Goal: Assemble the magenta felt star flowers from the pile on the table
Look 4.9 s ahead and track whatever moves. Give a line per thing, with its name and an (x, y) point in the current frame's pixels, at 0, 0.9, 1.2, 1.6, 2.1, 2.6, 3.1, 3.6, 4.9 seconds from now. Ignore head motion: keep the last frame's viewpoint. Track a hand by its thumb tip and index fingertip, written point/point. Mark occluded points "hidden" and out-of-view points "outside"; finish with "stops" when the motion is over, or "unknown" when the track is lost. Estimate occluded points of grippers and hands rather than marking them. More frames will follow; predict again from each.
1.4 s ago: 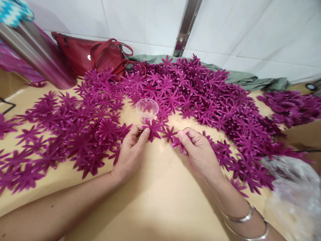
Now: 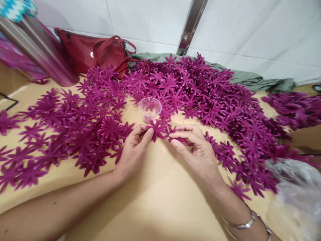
stack of magenta felt flowers: (157, 129) (170, 140) (168, 141) (163, 135) (161, 131) (164, 135) (167, 138) (167, 139) (161, 131)
magenta felt star flower: (184, 140) (178, 140) (170, 147) (165, 181) stops
left hand: (154, 129)/(155, 132) (168, 143)/(168, 135) (168, 143)/(167, 142) (164, 144)/(169, 136) (160, 134)/(156, 123) (163, 137)/(153, 127) (168, 144)/(163, 133) (166, 139)/(162, 139) (159, 133)/(153, 121)
right hand: (172, 139)/(171, 137) (174, 138)/(177, 140) (170, 138)/(173, 144) (192, 130)/(181, 142) (168, 141)/(172, 128) (177, 137)/(175, 131) (175, 139)/(172, 142) (174, 139)/(172, 144) (181, 130)/(183, 132)

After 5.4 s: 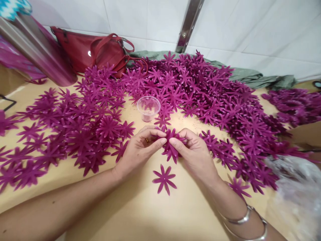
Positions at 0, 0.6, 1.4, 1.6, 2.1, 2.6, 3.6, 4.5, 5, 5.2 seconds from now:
stack of magenta felt flowers: (170, 139) (163, 136) (167, 138) (168, 139) (159, 136) (163, 133) (156, 129) (157, 129) (161, 132) (165, 136)
left hand: (166, 140)/(167, 136) (162, 134)/(160, 138) (169, 143)/(170, 134) (169, 145)/(170, 144) (168, 144)/(165, 129) (161, 135)/(158, 122) (155, 131)/(154, 119) (155, 130)/(155, 122) (158, 134)/(157, 124) (163, 138)/(161, 124)
right hand: (169, 137)/(178, 145) (178, 133)/(178, 130) (168, 139)/(175, 146) (166, 140)/(176, 148) (190, 126)/(189, 131) (171, 138)/(171, 134) (181, 127)/(180, 128) (182, 127)/(192, 141) (175, 136)/(170, 132) (168, 139)/(171, 133)

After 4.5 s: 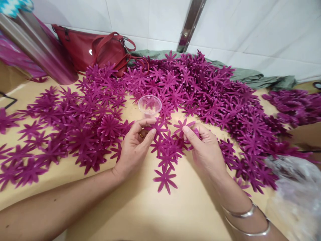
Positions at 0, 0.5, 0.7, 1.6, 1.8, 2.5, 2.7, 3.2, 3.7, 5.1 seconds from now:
stack of magenta felt flowers: (159, 128) (162, 131) (166, 135) (165, 132) (160, 129) (161, 130) (162, 130) (160, 129) (167, 135) (163, 132)
magenta felt star flower: hidden hidden hidden (176, 132) (186, 127) (181, 128) (181, 131) hidden hidden hidden
left hand: (156, 129)/(157, 122) (160, 133)/(159, 124) (164, 137)/(163, 124) (162, 134)/(160, 126) (157, 130)/(156, 122) (157, 131)/(160, 130) (157, 131)/(160, 130) (157, 130)/(159, 125) (167, 139)/(168, 129) (159, 132)/(163, 130)
right hand: (183, 127)/(193, 141) (176, 135)/(172, 131) (170, 138)/(173, 133) (180, 130)/(181, 133) (186, 126)/(189, 127) (179, 129)/(182, 125) (180, 129)/(185, 132) (174, 134)/(177, 138) (172, 136)/(172, 136) (179, 130)/(183, 128)

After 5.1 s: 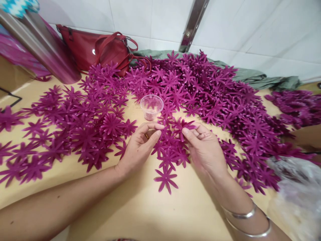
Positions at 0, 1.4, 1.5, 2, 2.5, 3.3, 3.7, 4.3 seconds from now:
stack of magenta felt flowers: (165, 131) (169, 135) (170, 136) (169, 134) (163, 129) stops
left hand: (161, 131)/(164, 129) (167, 137)/(168, 137) (168, 138)/(168, 135) (168, 135)/(168, 139) (163, 129)/(164, 131) (162, 129)/(162, 132) stops
right hand: (181, 129)/(185, 127) (173, 137)/(170, 136) (174, 136)/(172, 136) (171, 136)/(180, 147) (177, 130)/(180, 127) unknown

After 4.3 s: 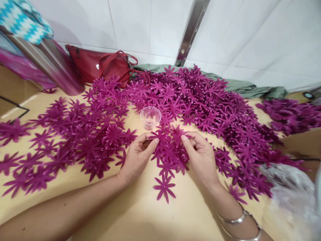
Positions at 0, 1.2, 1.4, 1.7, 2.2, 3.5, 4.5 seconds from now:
stack of magenta felt flowers: (161, 138) (169, 138) (170, 140) (165, 142) (168, 145) (165, 139) (162, 137)
left hand: (160, 138)/(159, 142) (161, 142)/(165, 140) (164, 145)/(167, 140) (164, 145)/(166, 145) (165, 146)/(165, 148) (164, 147)/(163, 136) (158, 140)/(157, 142)
right hand: (181, 136)/(179, 138) (174, 137)/(178, 137) (175, 138)/(176, 139) (171, 143)/(166, 140) (171, 143)/(172, 146) (177, 138)/(182, 128) (179, 135)/(182, 122)

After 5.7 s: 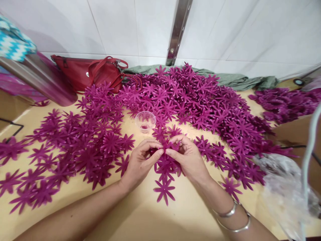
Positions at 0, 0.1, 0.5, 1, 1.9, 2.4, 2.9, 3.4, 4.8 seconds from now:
stack of magenta felt flowers: (165, 148) (165, 148) (163, 146) (157, 140) (165, 150) (162, 148) (152, 144) (157, 145) (164, 147)
magenta felt star flower: hidden hidden hidden hidden hidden hidden (175, 136) (170, 197) (170, 197)
left hand: (162, 150)/(163, 148) (162, 150)/(162, 150) (158, 146)/(161, 147) (150, 144)/(155, 134) (162, 151)/(163, 151) (160, 148)/(159, 152) (148, 140)/(152, 140) (153, 142)/(158, 137) (160, 147)/(155, 152)
right hand: (164, 150)/(169, 144) (164, 150)/(170, 144) (171, 142)/(172, 133) (178, 137)/(177, 146) (167, 147)/(169, 151) (164, 149)/(165, 148) (180, 135)/(181, 132) (175, 138)/(179, 144) (179, 136)/(176, 134)

